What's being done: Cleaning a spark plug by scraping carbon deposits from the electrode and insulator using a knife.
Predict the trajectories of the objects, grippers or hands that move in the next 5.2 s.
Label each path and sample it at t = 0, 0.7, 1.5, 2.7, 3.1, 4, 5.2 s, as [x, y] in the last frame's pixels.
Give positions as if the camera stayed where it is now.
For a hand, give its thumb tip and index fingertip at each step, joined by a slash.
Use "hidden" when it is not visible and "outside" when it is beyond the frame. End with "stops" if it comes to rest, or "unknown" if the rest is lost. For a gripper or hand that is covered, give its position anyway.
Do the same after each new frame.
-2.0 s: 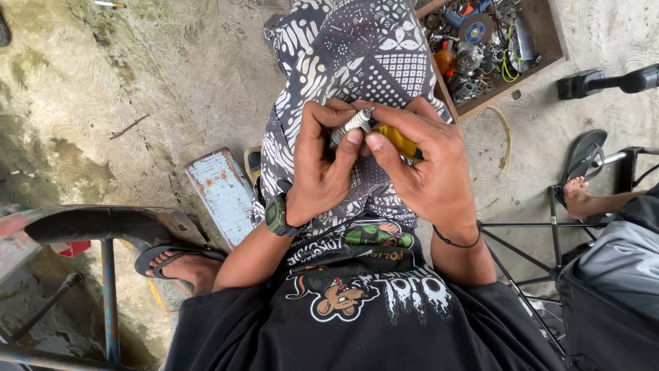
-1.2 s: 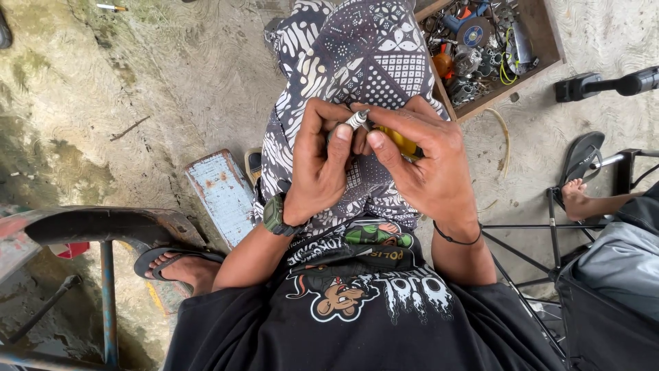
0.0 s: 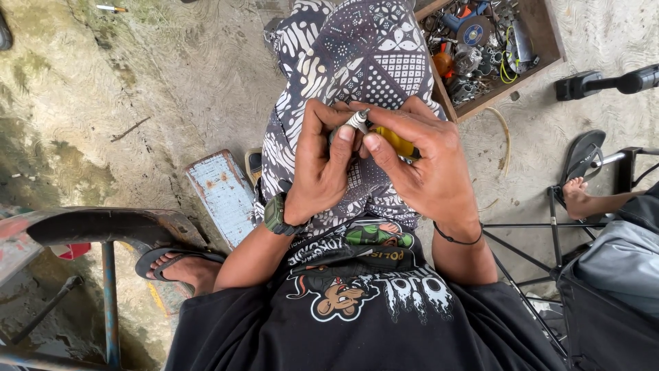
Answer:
yellow utility knife: [393, 140] [392, 139] [386, 142] [390, 142] [389, 143] [387, 142] [379, 139]
right hand: [369, 139]/[368, 110] [361, 135]/[355, 109] [356, 139]/[345, 99] [362, 138]/[350, 101] [361, 140]/[350, 122] [359, 140]/[356, 108] [350, 133]/[347, 92]

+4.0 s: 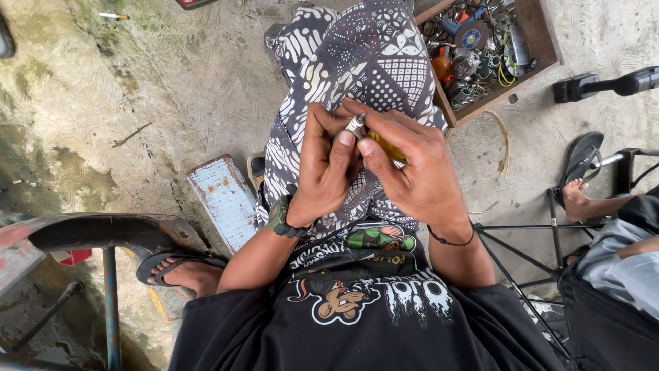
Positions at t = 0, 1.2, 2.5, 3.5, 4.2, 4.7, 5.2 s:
white ceramic spark plug: [354, 127] [352, 123] [358, 128] [353, 138] [361, 135] [367, 148] [420, 189]
yellow utility knife: [388, 146] [381, 144] [386, 144] [397, 148] [396, 146] [419, 158] [469, 207]
left hand: [349, 135]/[344, 139] [344, 131]/[340, 137] [349, 129]/[346, 143] [348, 127]/[367, 122] [352, 133]/[351, 140] [362, 137]/[382, 130] [412, 189]/[430, 177]
right hand: [361, 145]/[357, 114] [353, 138]/[349, 99] [359, 140]/[346, 103] [369, 148]/[349, 113] [368, 146]/[349, 110] [396, 160]/[366, 122] [444, 215]/[405, 158]

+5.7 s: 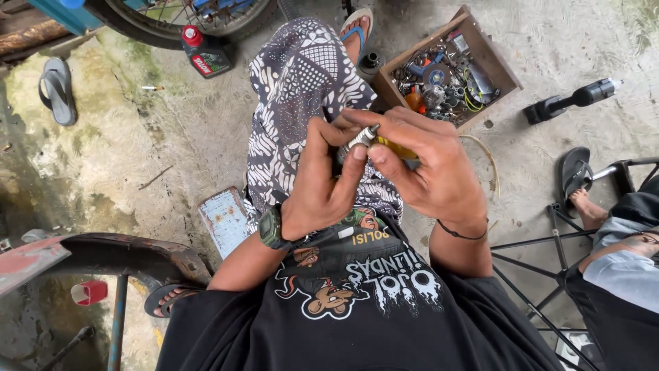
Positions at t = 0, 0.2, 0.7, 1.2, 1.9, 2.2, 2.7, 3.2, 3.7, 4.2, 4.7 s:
white ceramic spark plug: [358, 141] [361, 155] [366, 176] [365, 172] [362, 174] [368, 164] [367, 168] [372, 166] [380, 161] [358, 143] [364, 156]
yellow utility knife: [399, 149] [406, 164] [415, 184] [416, 184] [416, 182] [415, 182] [420, 182] [424, 178] [432, 175] [434, 171] [423, 167]
left hand: [359, 150]/[344, 151] [362, 163]/[344, 160] [367, 181]/[348, 181] [369, 183]/[351, 173] [374, 182]/[348, 170] [362, 169]/[368, 164] [376, 181]/[341, 178] [377, 181]/[374, 154] [368, 179]/[384, 136] [370, 165]/[352, 146] [369, 176]/[365, 155]
right hand: [369, 153]/[353, 131] [374, 170]/[356, 121] [397, 196]/[361, 139] [394, 197]/[363, 136] [386, 189]/[366, 150] [384, 186]/[358, 132] [391, 194]/[367, 140] [397, 192]/[374, 138] [405, 189]/[377, 137] [429, 177]/[406, 87] [401, 170]/[366, 118]

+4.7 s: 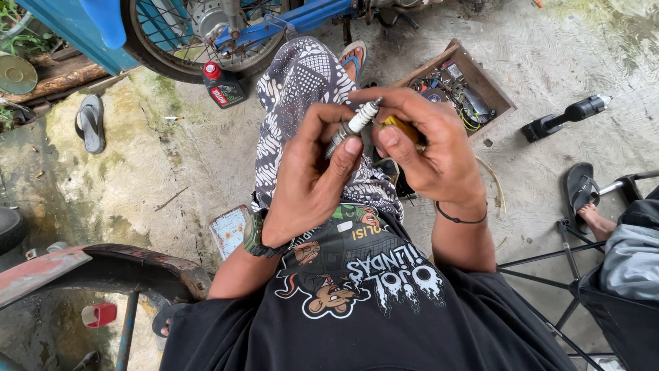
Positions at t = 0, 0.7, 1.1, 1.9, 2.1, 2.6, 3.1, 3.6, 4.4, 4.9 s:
white ceramic spark plug: [353, 126] [358, 128] [359, 136] [365, 152] [357, 176] [345, 129] [350, 133] [357, 129] [359, 129] [353, 143]
yellow utility knife: [403, 131] [402, 134] [403, 138] [409, 146] [410, 125] [407, 131] [401, 128] [401, 130] [408, 137] [408, 136]
left hand: [358, 139]/[355, 128] [364, 146]/[357, 124] [360, 150]/[359, 136] [359, 145]/[356, 167] [361, 156]/[348, 203] [338, 117]/[349, 152] [345, 121]/[350, 157] [342, 128]/[358, 165] [356, 140]/[370, 140] [349, 128]/[354, 164]
right hand: [382, 130]/[355, 96] [380, 138]/[359, 104] [376, 142]/[357, 114] [391, 161]/[361, 132] [375, 127]/[349, 116] [390, 137]/[366, 91] [377, 134]/[349, 109] [376, 140]/[350, 115] [379, 143]/[353, 117] [378, 142]/[352, 126]

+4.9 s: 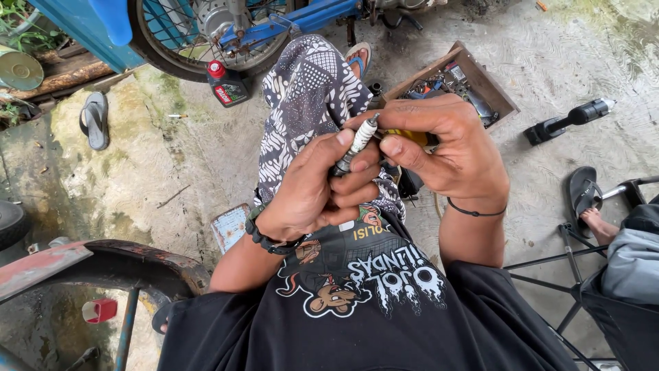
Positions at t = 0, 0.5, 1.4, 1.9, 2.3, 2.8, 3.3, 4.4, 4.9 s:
white ceramic spark plug: [357, 143] [366, 143] [338, 120] [341, 125] [345, 133] [350, 138] [354, 140] [349, 146] [348, 143]
yellow utility knife: [412, 137] [405, 128] [401, 146] [400, 147] [398, 147] [394, 144] stops
left hand: [353, 128]/[358, 164] [357, 136]/[367, 167] [352, 125]/[336, 118] [353, 134]/[331, 130] [359, 141]/[336, 134] [359, 151]/[340, 140] [364, 151]/[342, 145] [358, 150]/[345, 153] [358, 148]/[341, 150]
right hand: [383, 143]/[357, 126] [380, 129]/[348, 103] [377, 145]/[376, 111] [372, 138]/[383, 121] [371, 141]/[380, 125] [362, 143]/[380, 128] [367, 144]/[379, 132] [372, 154]/[377, 141] [372, 148]/[367, 117]

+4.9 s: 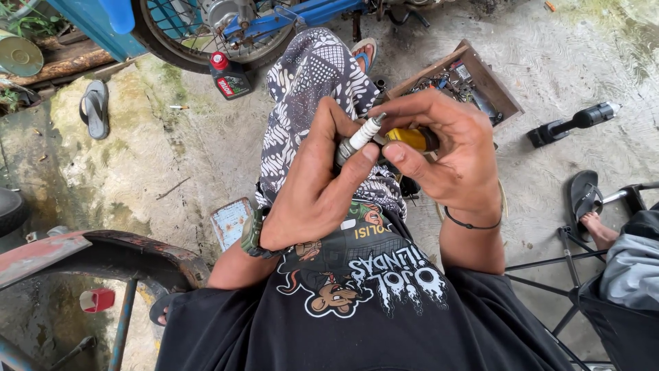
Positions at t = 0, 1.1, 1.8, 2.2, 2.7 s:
white ceramic spark plug: [360, 138] [364, 121] [362, 141] [366, 126] [372, 146]
yellow utility knife: [408, 139] [408, 141] [401, 136] [420, 123] [411, 141]
left hand: [371, 144]/[352, 145] [368, 139]/[353, 128] [342, 122]/[356, 131] [359, 140]/[363, 134] [357, 128]/[356, 178]
right hand: [384, 144]/[380, 112] [378, 136]/[378, 120] [354, 149]/[351, 120] [382, 119]/[384, 115] [379, 139]/[382, 150]

